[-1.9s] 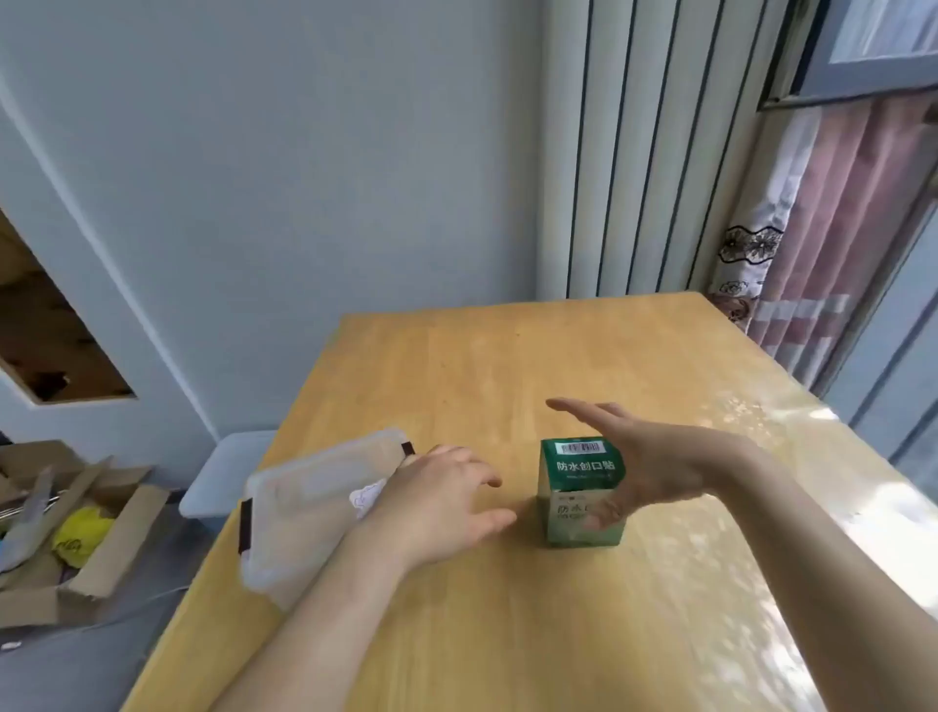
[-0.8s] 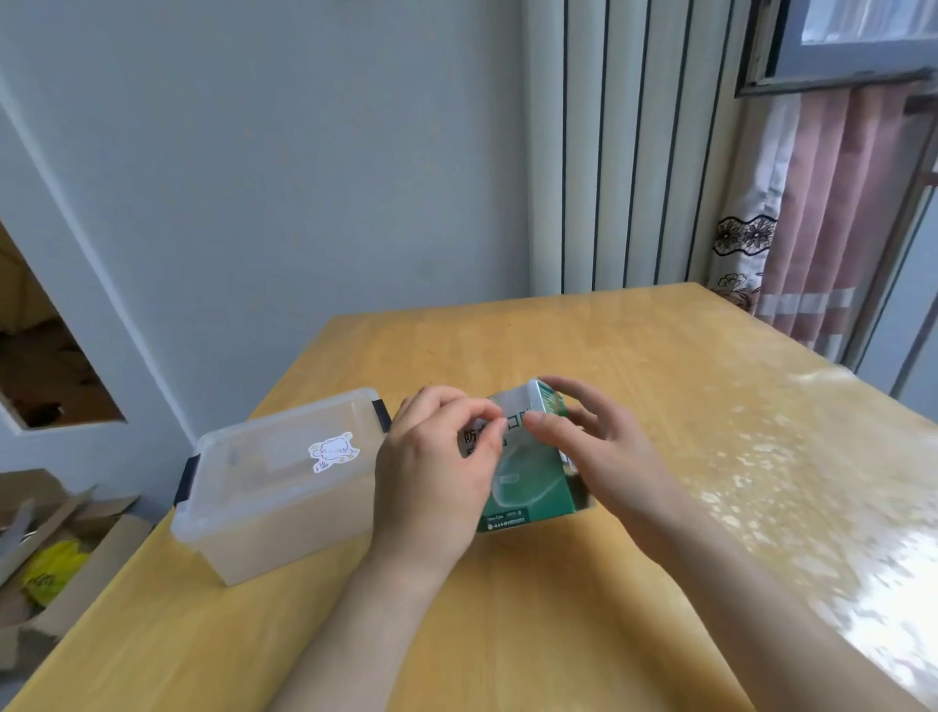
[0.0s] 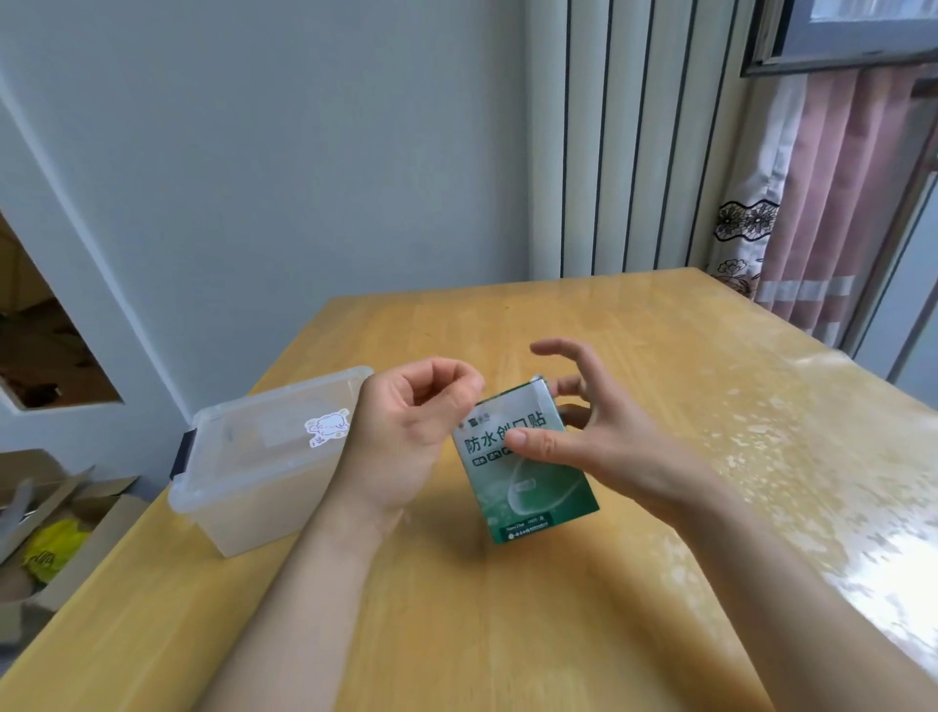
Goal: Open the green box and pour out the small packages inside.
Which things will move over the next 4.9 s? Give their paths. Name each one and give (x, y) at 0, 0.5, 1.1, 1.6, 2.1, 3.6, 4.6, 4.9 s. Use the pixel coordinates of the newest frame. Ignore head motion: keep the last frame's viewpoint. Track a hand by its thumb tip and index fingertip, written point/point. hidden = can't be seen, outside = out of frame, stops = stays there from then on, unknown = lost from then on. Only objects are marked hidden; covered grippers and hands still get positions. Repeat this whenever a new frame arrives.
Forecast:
green cardboard bandage box: (525, 462) (552, 461) (553, 453) (552, 449) (539, 441) (527, 408) (535, 402) (606, 370)
pile of white and green bandage packets: hidden hidden (576, 424) (557, 394) (537, 401) (527, 412) (532, 405) (472, 373)
left hand: (480, 378)/(487, 389) (552, 456)/(537, 376) (458, 375)/(436, 379) (548, 407)/(494, 366) (482, 400)/(480, 336) (494, 428)/(510, 396) (526, 412)/(510, 381) (457, 361)/(459, 348)
right hand: (513, 440)/(524, 354) (548, 469)/(530, 351) (579, 459)/(548, 376) (567, 373)/(558, 370) (582, 382)/(574, 375) (541, 448)/(516, 355) (543, 442)/(536, 386) (611, 398)/(635, 348)

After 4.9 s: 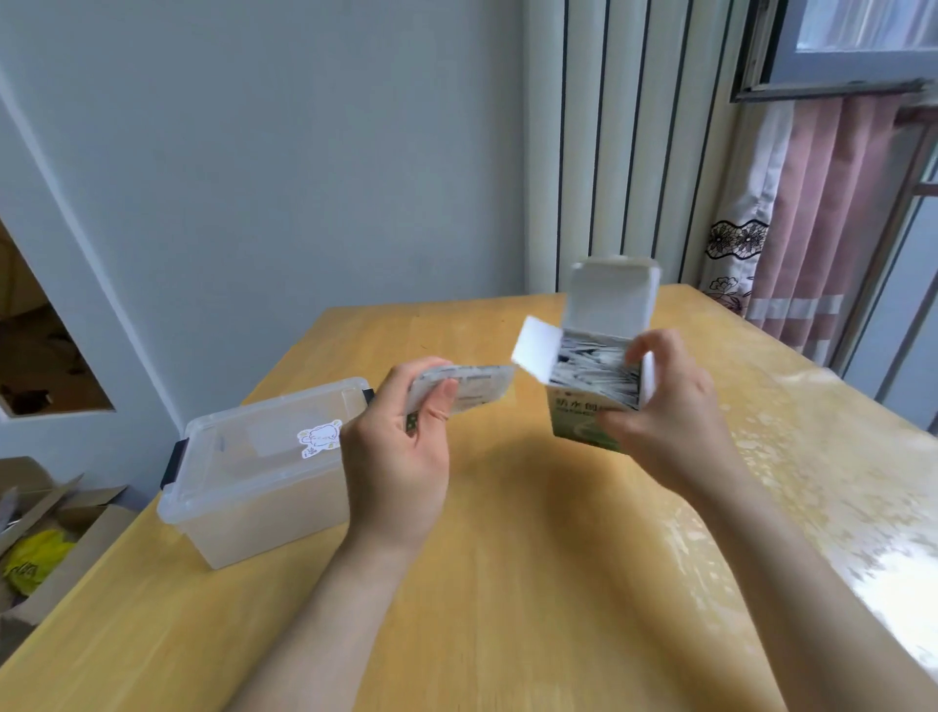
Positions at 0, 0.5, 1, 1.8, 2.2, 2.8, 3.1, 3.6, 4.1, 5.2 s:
green cardboard bandage box: (596, 385) (535, 398) (522, 404) (532, 391) (562, 390) (550, 375) (527, 384) (593, 364) (558, 362) (534, 383)
pile of white and green bandage packets: (462, 386) (522, 488) stops
bunch of bandage packets: hidden hidden hidden (504, 406) (491, 371) (547, 458) hidden hidden hidden hidden
bunch of bandage packets: hidden hidden hidden hidden hidden (528, 384) (503, 399) (481, 402) hidden hidden
left hand: (449, 374)/(451, 362) (503, 410)/(510, 393) (516, 428)/(514, 417) (510, 413)/(507, 396) (447, 371)/(442, 350) (498, 400)/(500, 367) (488, 397)/(494, 397) (424, 374)/(436, 359) (462, 400)/(486, 375) (503, 395)/(497, 388)
right hand: (601, 412)/(624, 364) (553, 437)/(548, 371) (540, 447)/(525, 384) (534, 434)/(535, 375) (555, 399)/(552, 367) (536, 404)/(544, 381) (515, 430)/(516, 386) (591, 393)/(600, 347) (554, 416)/(582, 340) (541, 437)/(546, 389)

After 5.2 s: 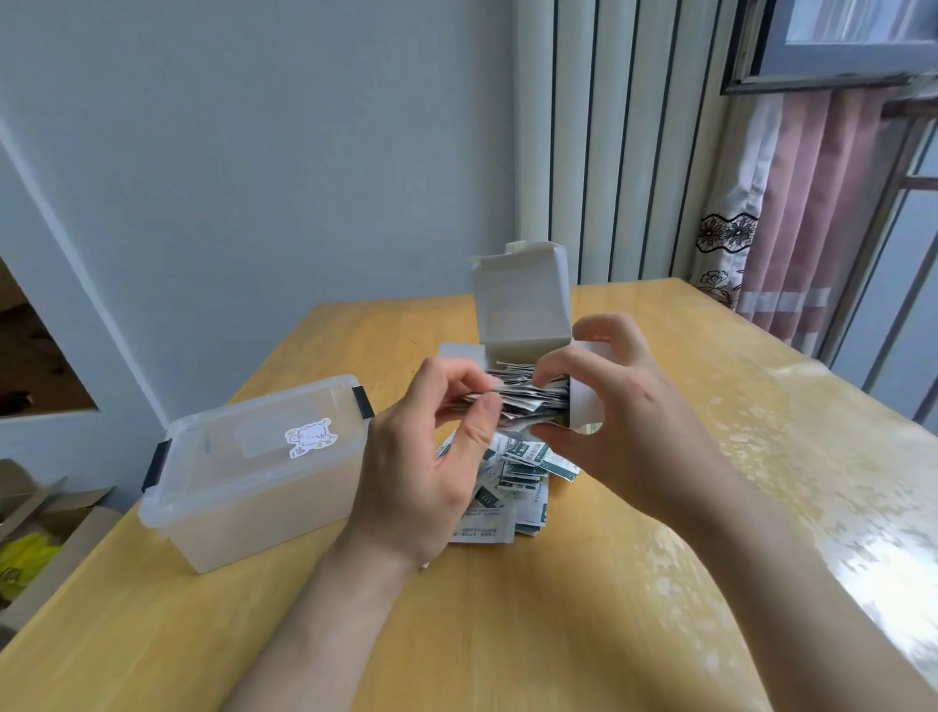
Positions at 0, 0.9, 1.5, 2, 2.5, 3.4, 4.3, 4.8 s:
green cardboard bandage box: (528, 379) (537, 376) (576, 394) (497, 391) (489, 393) (580, 365) (501, 379) (494, 387)
bunch of bandage packets: (510, 396) (518, 407) (493, 529) hidden hidden hidden hidden hidden
bunch of bandage packets: hidden hidden hidden (500, 413) (498, 423) (479, 397) hidden hidden
left hand: (496, 392)/(490, 385) (499, 413)/(504, 400) (459, 412)/(449, 345) (483, 426)/(507, 379) (475, 403)/(490, 388) (405, 375)/(419, 348) (494, 413)/(503, 374) (443, 388)/(453, 378)
right hand: (535, 434)/(540, 385) (552, 424)/(552, 400) (570, 384)/(590, 361) (519, 434)/(512, 389) (499, 440)/(498, 404) (591, 403)/(589, 393) (527, 419)/(528, 378) (515, 435)/(520, 376)

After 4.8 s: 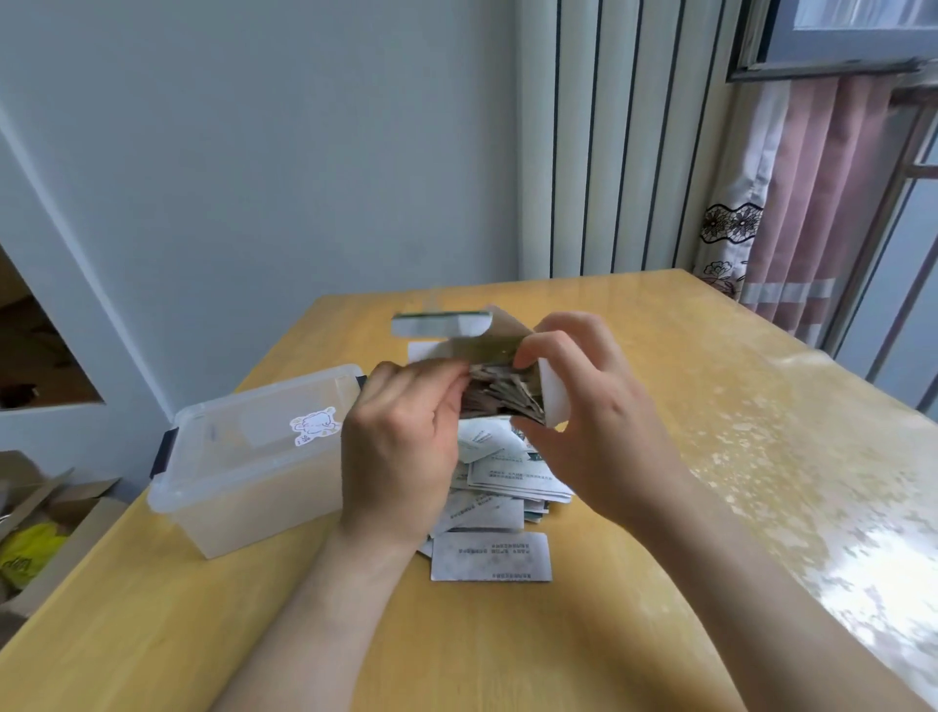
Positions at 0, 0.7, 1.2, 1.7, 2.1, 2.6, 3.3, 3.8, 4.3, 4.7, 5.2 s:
green cardboard bandage box: (498, 374) (542, 362) (543, 391) (518, 380) (598, 363) (545, 354) (533, 352) (550, 356) (528, 375) (558, 368) (570, 342)
bunch of bandage packets: hidden hidden (535, 382) (506, 409) (493, 387) hidden hidden hidden hidden hidden hidden
left hand: (447, 375)/(457, 366) (464, 377)/(464, 360) (503, 402)/(512, 365) (492, 401)/(500, 390) (453, 379)/(458, 374) (493, 407)/(486, 338) (489, 416)/(517, 379) (471, 420)/(490, 410) (506, 425)/(520, 407) (475, 426)/(499, 372) (484, 424)/(501, 419)
right hand: (519, 423)/(524, 364) (551, 407)/(566, 351) (529, 412)/(561, 290) (512, 437)/(522, 305) (596, 407)/(598, 302) (572, 389)/(529, 327) (554, 401)/(529, 324) (570, 403)/(555, 325) (540, 417)/(506, 354) (566, 413)/(523, 344) (571, 389)/(518, 339)

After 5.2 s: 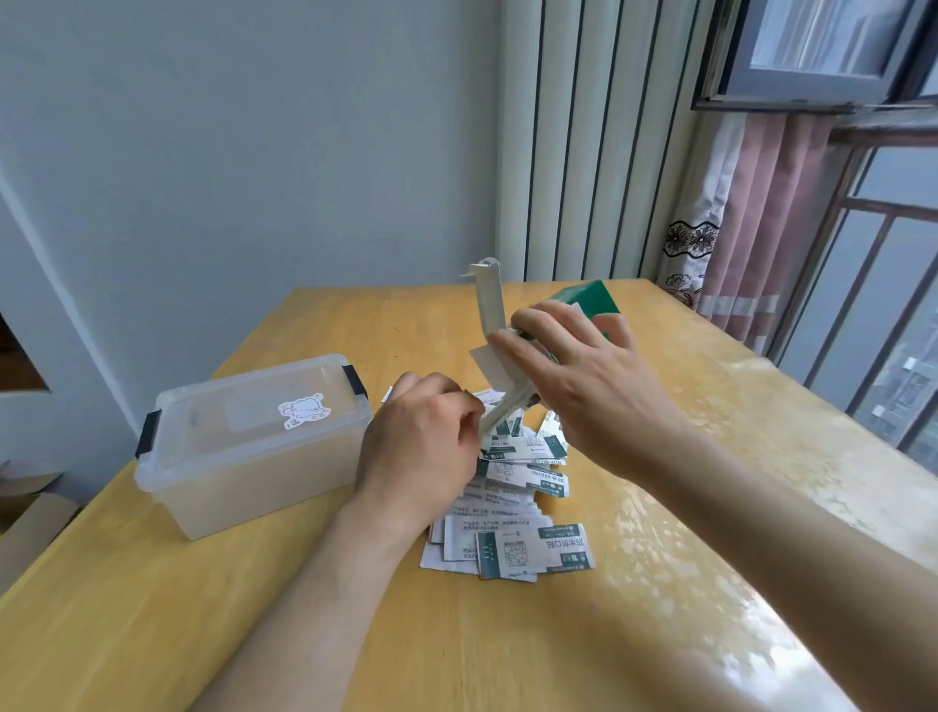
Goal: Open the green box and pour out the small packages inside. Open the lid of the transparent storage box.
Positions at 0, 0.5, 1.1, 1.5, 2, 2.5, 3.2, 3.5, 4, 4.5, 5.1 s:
green cardboard bandage box: (550, 338) (547, 346) (552, 364) (557, 342) (561, 360) (551, 336) (609, 279) (585, 302) (597, 373) stops
pile of white and green bandage packets: (495, 482) (495, 482) (495, 482) (495, 482) (495, 482) (495, 482) (495, 482) (495, 482) (495, 482) (495, 482) (473, 463)
white and green bandage packet: (533, 551) (533, 551) (533, 551) (533, 551) (533, 551) (533, 551) (533, 551) (533, 551) (533, 551) (533, 551) (535, 499)
left hand: (467, 412)/(484, 408) (481, 411)/(490, 410) (506, 428)/(520, 414) (542, 464)/(546, 378) (420, 415)/(465, 376) (465, 409)/(497, 398) (506, 445)/(496, 396) (524, 469)/(511, 426) (501, 438)/(516, 423) (501, 419)/(504, 403) (524, 502)/(497, 425)
right hand: (549, 381)/(503, 333) (551, 397)/(506, 340) (568, 408)/(540, 334) (560, 381)/(530, 326) (564, 406)/(576, 327) (561, 378)/(516, 337) (610, 331)/(574, 252) (579, 353)/(609, 271) (596, 389)/(644, 319) (576, 374)/(585, 324) (522, 443)/(519, 413)

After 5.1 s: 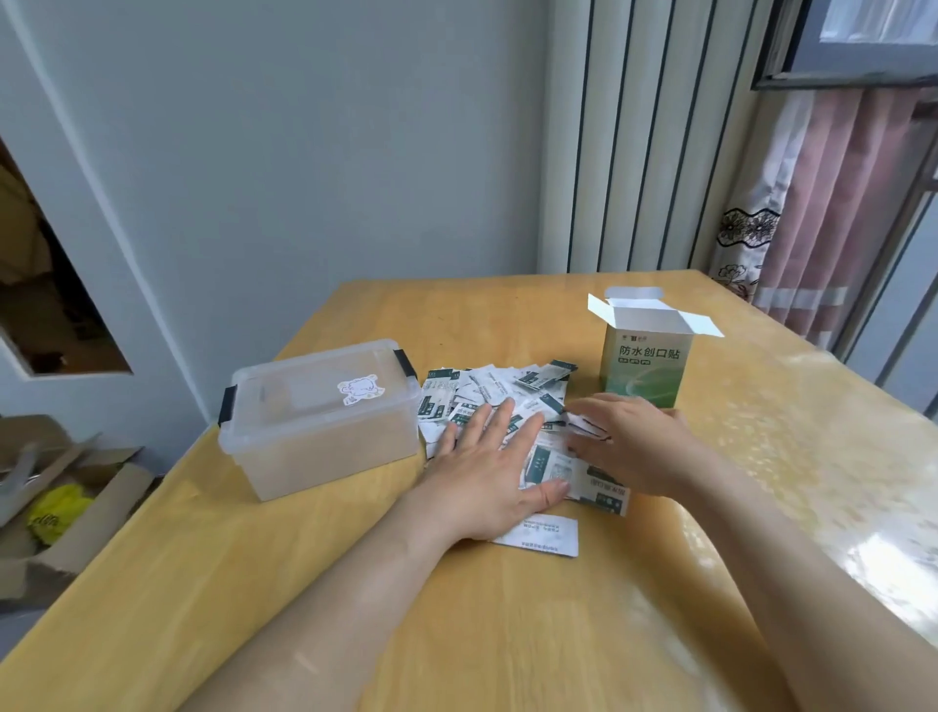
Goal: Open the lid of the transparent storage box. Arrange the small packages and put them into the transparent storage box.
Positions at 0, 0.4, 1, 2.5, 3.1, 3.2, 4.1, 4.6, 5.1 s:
transparent lid with bear sticker: (321, 392) (321, 392) (322, 388) (477, 327) (492, 336) stops
transparent storage box: (325, 430) (325, 430) (328, 429) (300, 414) (308, 413) stops
white and green bandage packet: (576, 480) (574, 505) (574, 505) (574, 505) (574, 505) (574, 505) (570, 510) (544, 403) (574, 400)
white and green bandage packet: hidden hidden hidden hidden hidden hidden (513, 433) (538, 410) (568, 404)
left hand: (565, 483)/(540, 410) (267, 376)/(283, 356) (219, 395)/(227, 364) (380, 387)/(410, 365) (526, 429)/(502, 387) (524, 438)/(506, 393) (510, 418)/(514, 424) (529, 392)/(536, 408) (506, 419)/(511, 415)
right hand: (563, 428)/(561, 399) (442, 350)/(447, 341) (422, 363)/(413, 380) (492, 330)/(499, 331) (527, 400)/(533, 370) (531, 433)/(535, 392) (574, 528)/(579, 503) (534, 377)/(539, 420) (571, 380)/(560, 392)

